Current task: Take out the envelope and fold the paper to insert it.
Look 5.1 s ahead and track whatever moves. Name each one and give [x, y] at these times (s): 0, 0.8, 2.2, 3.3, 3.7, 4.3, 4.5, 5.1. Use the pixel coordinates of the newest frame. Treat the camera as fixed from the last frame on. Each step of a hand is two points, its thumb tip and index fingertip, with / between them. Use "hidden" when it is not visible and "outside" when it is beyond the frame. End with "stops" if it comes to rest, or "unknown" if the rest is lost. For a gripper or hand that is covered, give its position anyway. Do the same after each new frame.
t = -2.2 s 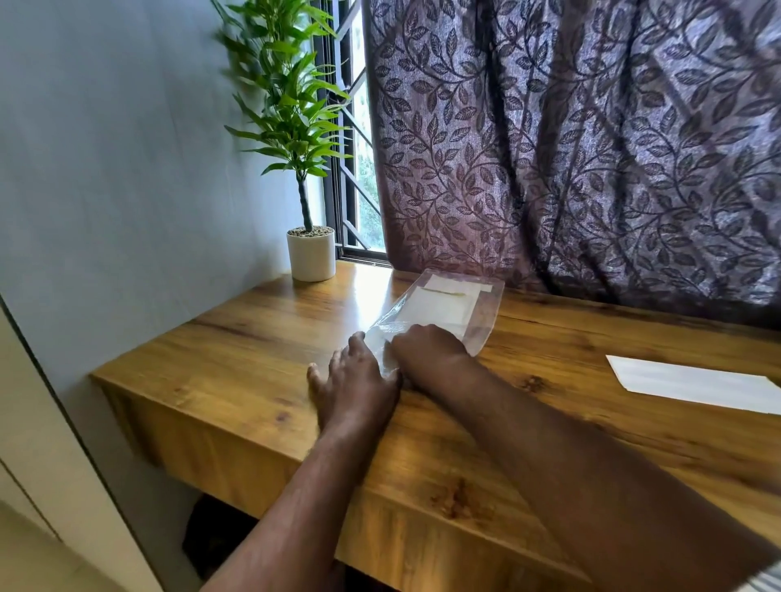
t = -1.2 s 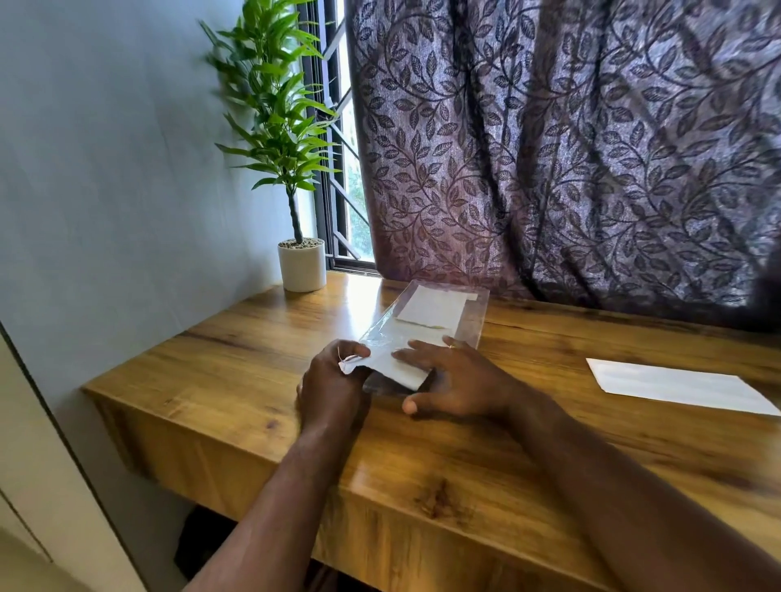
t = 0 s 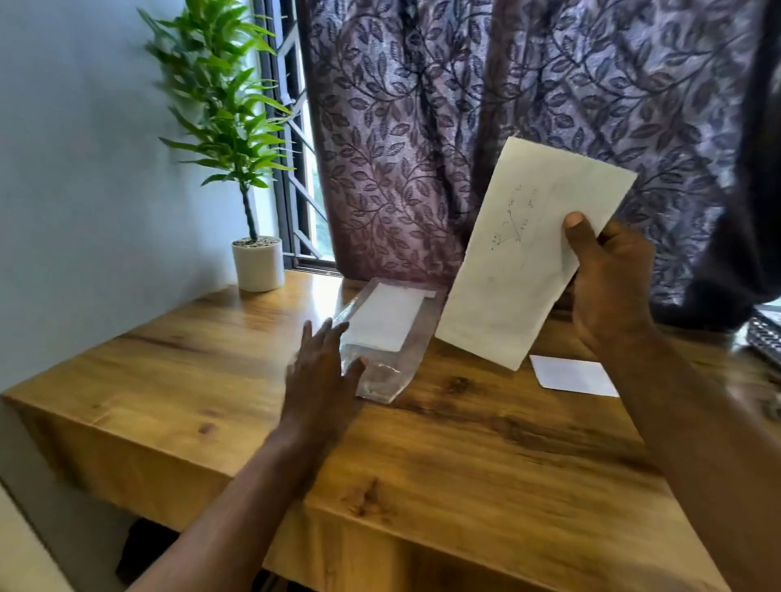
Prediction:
cream envelope with handwriting: [527, 250] [568, 359] [576, 384] [564, 396] [558, 393] [562, 392] [569, 387] [575, 361]
left hand: [362, 354]/[347, 319] [533, 345]/[523, 327] [495, 340]/[494, 326] [601, 335]/[600, 327] [598, 341]/[597, 332] [613, 343]/[614, 343] [627, 335]/[616, 339] [636, 406]/[642, 320]
right hand: [572, 214]/[559, 216] [622, 333]/[635, 314] [670, 362]/[666, 360] [659, 345]/[662, 360] [653, 356]/[651, 358] [644, 365]/[620, 374] [659, 356]/[623, 368] [671, 337]/[635, 344]

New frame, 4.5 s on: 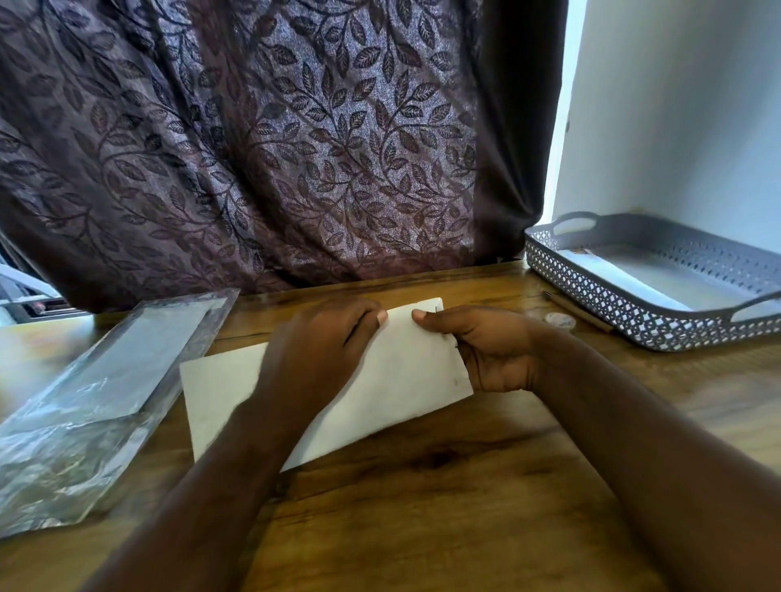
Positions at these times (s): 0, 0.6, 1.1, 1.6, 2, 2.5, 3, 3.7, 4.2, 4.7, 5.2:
cream envelope with handwriting: [336, 391] [337, 355] [296, 338] [285, 349] [282, 347] [282, 348] [286, 338] [340, 341] [332, 345] stops
folded white paper: [461, 356] [461, 356] [461, 356] [399, 362] [425, 359] [437, 322] [461, 264] [451, 303] hidden hidden hidden
left hand: [379, 308]/[380, 312] [408, 387]/[396, 284] [346, 350]/[328, 260] [361, 365]/[315, 267] [363, 362]/[309, 270] [365, 359]/[304, 266] [368, 357]/[305, 260] [402, 382]/[372, 278] [390, 371]/[360, 280] [381, 370]/[362, 283] [384, 372]/[359, 276]
right hand: [417, 322]/[396, 343] [427, 295]/[404, 311] [460, 302]/[453, 306] [421, 356]/[439, 327] [427, 361]/[461, 329] [459, 322]/[465, 303] [509, 263]/[510, 247] [430, 295]/[435, 264] [432, 310]/[429, 301] [428, 279]/[414, 342] [459, 272]/[443, 299]

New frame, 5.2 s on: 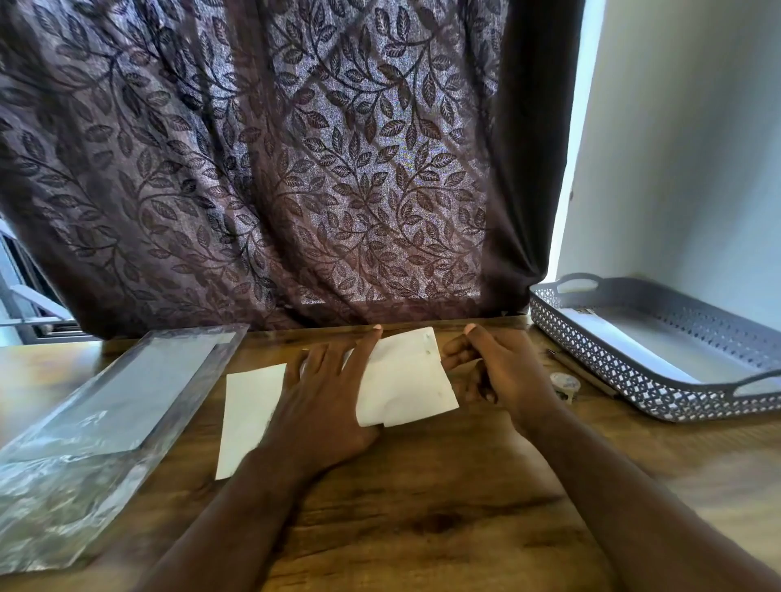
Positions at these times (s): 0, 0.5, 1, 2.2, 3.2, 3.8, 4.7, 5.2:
cream envelope with handwriting: [337, 397] [363, 412] [368, 423] [346, 433] [362, 445] [404, 470] [405, 484] [406, 487]
left hand: [389, 424]/[371, 326] [411, 449]/[412, 344] [433, 422]/[406, 335] [358, 369]/[363, 341] [363, 386]/[353, 413] [393, 391]/[407, 405] [408, 401]/[410, 397] [401, 397]/[408, 399]
right hand: [468, 329]/[451, 354] [457, 373]/[451, 370] [461, 374]/[441, 348] [445, 397]/[439, 375] [462, 344]/[440, 366] [430, 388]/[431, 393] [404, 388]/[413, 410] [401, 404]/[409, 409]

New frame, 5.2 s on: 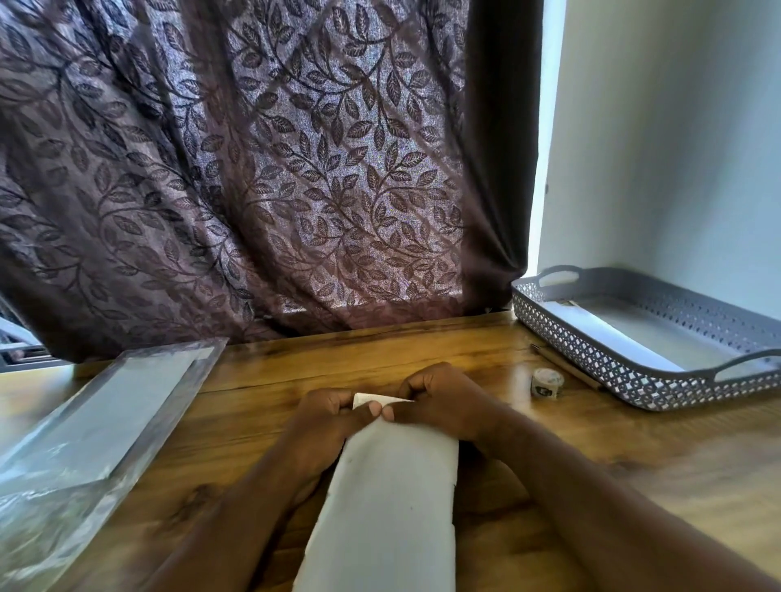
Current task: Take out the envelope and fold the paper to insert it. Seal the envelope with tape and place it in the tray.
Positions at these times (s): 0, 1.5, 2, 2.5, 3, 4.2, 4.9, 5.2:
cream envelope with handwriting: [390, 498] [383, 487] [387, 456] [391, 427] [388, 458] [390, 465] stops
small roll of patterned tape: [547, 383] [547, 383] [547, 383] [547, 383] [547, 383] [488, 380] [409, 396] [410, 394]
left hand: [381, 404]/[390, 406] [360, 387]/[368, 390] unknown
right hand: [382, 412]/[391, 417] [422, 403]/[408, 390] [409, 343]/[385, 354] [412, 350]/[404, 361] [402, 398]/[412, 384] [482, 395]/[487, 364] [414, 409]/[413, 383] [414, 412]/[409, 378]

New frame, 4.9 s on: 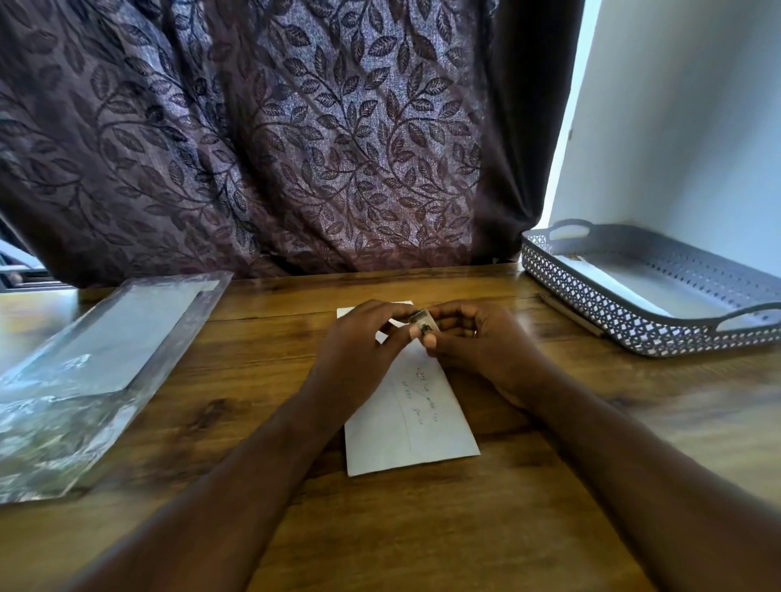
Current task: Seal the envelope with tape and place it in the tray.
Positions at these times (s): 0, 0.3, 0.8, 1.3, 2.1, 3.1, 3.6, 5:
cream envelope with handwriting: [398, 391] [398, 391] [398, 391] [398, 391] [398, 391] [398, 391] [398, 391] [405, 481]
small roll of patterned tape: [423, 326] [424, 324] [425, 330] [427, 327] [457, 315] [540, 324] stops
small piece of patterned tape: hidden hidden hidden hidden [410, 335] [406, 328] [410, 329] [435, 322]
left hand: [411, 331]/[412, 304] [405, 321]/[409, 304] [409, 331]/[412, 310] [400, 325]/[404, 322] [398, 330]/[399, 326] [390, 323]/[392, 324] [391, 321]/[392, 319] [409, 371]/[377, 351]
right hand: [425, 341]/[424, 317] [425, 344]/[421, 313] [423, 352]/[423, 314] [421, 343]/[415, 315] [442, 326]/[460, 308] [425, 323]/[437, 331] [416, 329]/[421, 334] [436, 313]/[442, 334]

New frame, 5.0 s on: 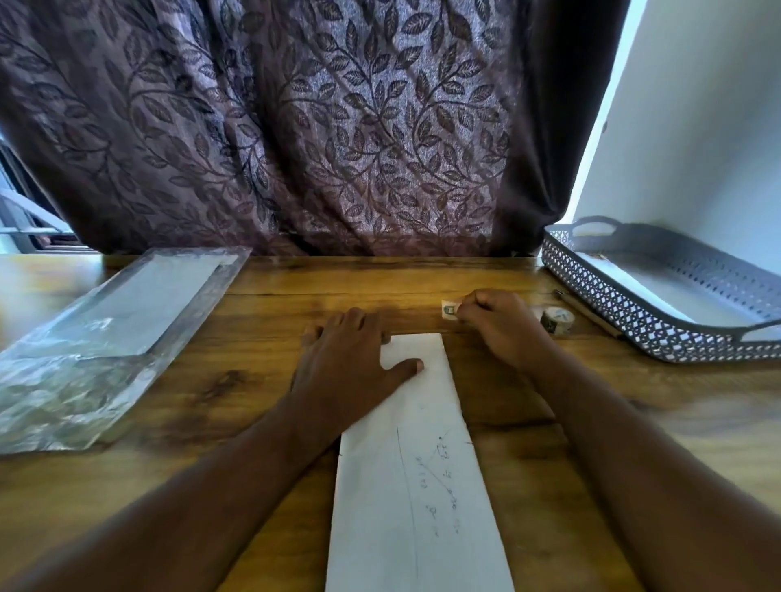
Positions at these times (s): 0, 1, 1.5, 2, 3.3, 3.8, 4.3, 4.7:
small piece of patterned tape: [450, 311] [424, 339] [423, 338] [427, 337] stops
left hand: [421, 357]/[390, 336] [426, 352]/[415, 310] [425, 353]/[417, 335] [425, 358]/[416, 340] [431, 357]/[427, 343] [424, 357]/[425, 330] [427, 358]/[426, 347] [425, 356]/[421, 343]
right hand: [452, 303]/[456, 324] [424, 329]/[444, 347] [421, 331]/[441, 346] [438, 301]/[450, 322] [436, 332]/[464, 304] [432, 332]/[457, 315] [423, 324]/[463, 306] [428, 342]/[464, 290]

